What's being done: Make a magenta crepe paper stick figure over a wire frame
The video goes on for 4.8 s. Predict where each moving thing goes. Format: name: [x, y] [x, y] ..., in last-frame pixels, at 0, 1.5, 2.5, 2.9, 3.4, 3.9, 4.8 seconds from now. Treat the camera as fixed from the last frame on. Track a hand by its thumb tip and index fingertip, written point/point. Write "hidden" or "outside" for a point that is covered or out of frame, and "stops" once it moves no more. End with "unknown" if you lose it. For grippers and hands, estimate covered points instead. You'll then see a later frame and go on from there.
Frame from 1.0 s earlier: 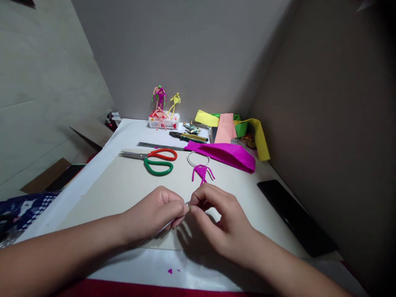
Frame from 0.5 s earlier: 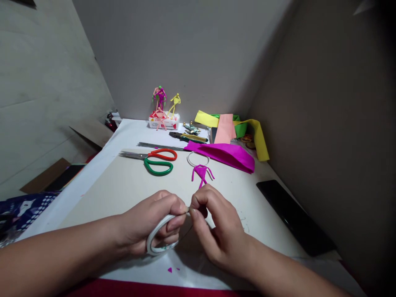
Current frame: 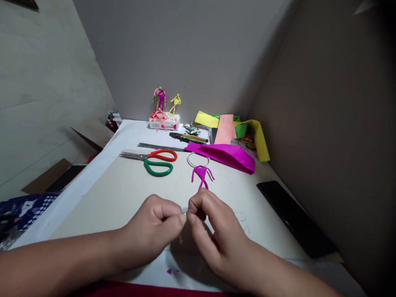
thin white tape roll: hidden [166, 227] [178, 196] [183, 193] stops
small magenta paper wad: hidden hidden [168, 190] [181, 207] [186, 204] [189, 201] [188, 197]
left hand: [181, 220]/[161, 232] [172, 201]/[155, 217] [173, 180]/[183, 174] [184, 197]/[186, 177] [186, 197]/[198, 202] [188, 198]/[179, 234] [189, 198]/[191, 215]
right hand: [194, 218]/[193, 222] [206, 218]/[203, 226] [193, 198]/[195, 185] [186, 210]/[194, 199] [189, 209]/[199, 198] [197, 208]/[191, 197] [200, 203]/[206, 190]

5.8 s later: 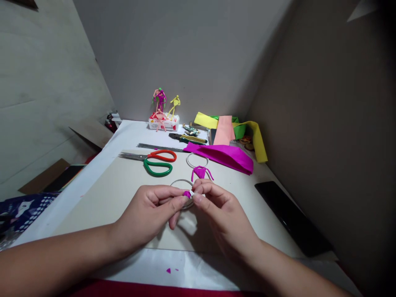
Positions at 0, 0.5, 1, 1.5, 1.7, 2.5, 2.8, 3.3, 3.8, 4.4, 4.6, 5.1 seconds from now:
small magenta paper wad: [187, 195] [187, 194] [187, 197] [189, 196] [190, 196] [189, 202] [187, 203] [189, 208] [193, 223] [189, 204] [188, 202] [188, 198]
left hand: [188, 197]/[194, 202] [186, 198]/[194, 195] [186, 202]/[194, 209] [186, 201]/[197, 192] [184, 205]/[201, 188] [189, 201]/[185, 222] [192, 201]/[189, 219] [190, 208]/[181, 229] [194, 220]/[189, 244] [188, 203]/[189, 219] [186, 203]/[188, 220] [184, 203]/[192, 195]
right hand: [194, 196]/[197, 201] [193, 197]/[195, 204] [188, 200]/[189, 205] [189, 196]/[191, 204] [191, 199]/[192, 207] [196, 206]/[191, 205] [196, 203]/[192, 205] [194, 207]/[193, 192] [192, 211]/[194, 207] [195, 208]/[189, 207] [191, 204]/[191, 205] [191, 200]/[190, 203]

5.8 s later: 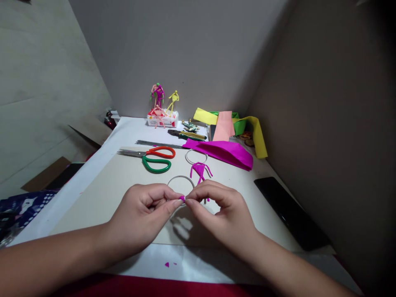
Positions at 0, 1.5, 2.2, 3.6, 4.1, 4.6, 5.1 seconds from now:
small magenta paper wad: [183, 199] [179, 187] [187, 197] [186, 200] [187, 205] [188, 203] [212, 162]
left hand: [182, 199]/[181, 210] [181, 188]/[177, 199] [185, 196]/[185, 208] [186, 198]/[180, 208] [188, 206]/[185, 214] [186, 200]/[179, 212] [192, 208]/[185, 224]
right hand: [190, 201]/[189, 207] [189, 205]/[190, 215] [190, 200]/[185, 197] [188, 205]/[181, 196] [190, 213]/[182, 202] [187, 208]/[184, 200] [210, 168]/[211, 167]

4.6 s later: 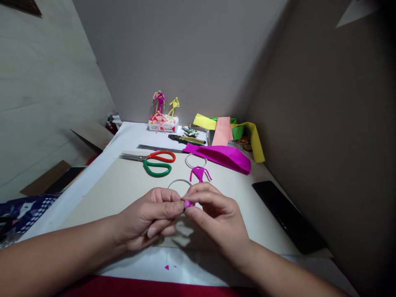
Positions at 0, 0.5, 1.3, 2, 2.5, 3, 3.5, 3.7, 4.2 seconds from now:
small magenta paper wad: [187, 204] [210, 166] [215, 161] [199, 182] [191, 197] [161, 164] [165, 136] [166, 142] [166, 152]
magenta crepe paper stick figure body: [199, 174] [199, 174] [207, 168] [179, 188] [179, 185] [148, 163] [153, 138] [155, 146] [155, 155]
left hand: [186, 201]/[180, 213] [191, 210]/[185, 225] [183, 192]/[184, 187] [178, 185]/[186, 200] [173, 194]/[191, 174] [146, 169]/[170, 147] [154, 142]/[173, 131] [157, 151]/[173, 137] [157, 158]/[173, 145]
right hand: [186, 209]/[184, 201] [209, 172]/[209, 171] [214, 164]/[214, 163] [200, 186]/[200, 186] [192, 202]/[194, 205] [167, 171]/[160, 169] [168, 141]/[166, 138] [170, 146]/[166, 143] [170, 158]/[165, 157]

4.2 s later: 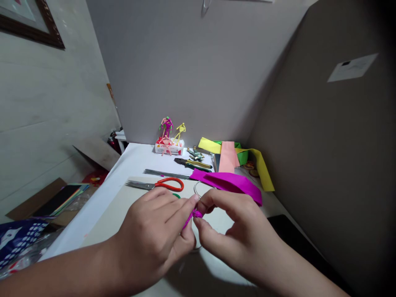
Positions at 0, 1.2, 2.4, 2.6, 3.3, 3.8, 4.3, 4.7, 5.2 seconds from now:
small magenta paper wad: [198, 214] [192, 214] [188, 209] [188, 211] [191, 210] [193, 209] [196, 212] [195, 200] [193, 197]
magenta crepe paper stick figure body: [188, 219] [185, 221] [178, 217] [179, 219] [186, 224] [190, 218] [186, 217] [189, 211] [187, 221]
left hand: [188, 219]/[204, 206] [187, 221]/[190, 236] [182, 215]/[200, 209] [182, 218]/[195, 222] [185, 221]/[193, 231] [186, 216]/[192, 234] [187, 219]/[194, 230] [192, 207]/[199, 217] [192, 201]/[191, 223]
right hand: [201, 220]/[199, 223] [190, 217]/[197, 217] [198, 216]/[190, 213] [198, 216]/[191, 214] [198, 214]/[185, 218] [202, 216]/[188, 204] [196, 212]/[197, 218] [195, 202]/[195, 204] [197, 201]/[190, 197]

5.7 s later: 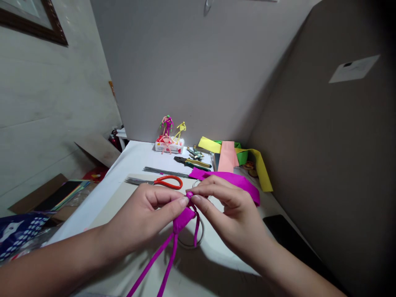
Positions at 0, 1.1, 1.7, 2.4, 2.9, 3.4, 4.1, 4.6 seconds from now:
small magenta paper wad: [189, 196] [187, 203] [185, 203] [186, 201] [185, 204] [186, 208] [186, 211] [186, 217]
magenta crepe paper stick figure body: [183, 218] [177, 214] [177, 214] [176, 213] [175, 214] [175, 217] [174, 220] [174, 225]
left hand: [188, 199]/[182, 224] [185, 209]/[183, 228] [183, 209]/[181, 228] [183, 207]/[185, 218] [182, 210]/[186, 221] [183, 212]/[190, 223] [183, 215]/[186, 231] [183, 223]/[182, 239]
right hand: [194, 199]/[187, 201] [197, 204]/[192, 208] [195, 203]/[191, 207] [202, 191]/[201, 196] [197, 205]/[189, 208] [194, 205]/[194, 210] [198, 211]/[190, 213] [196, 217]/[190, 218]

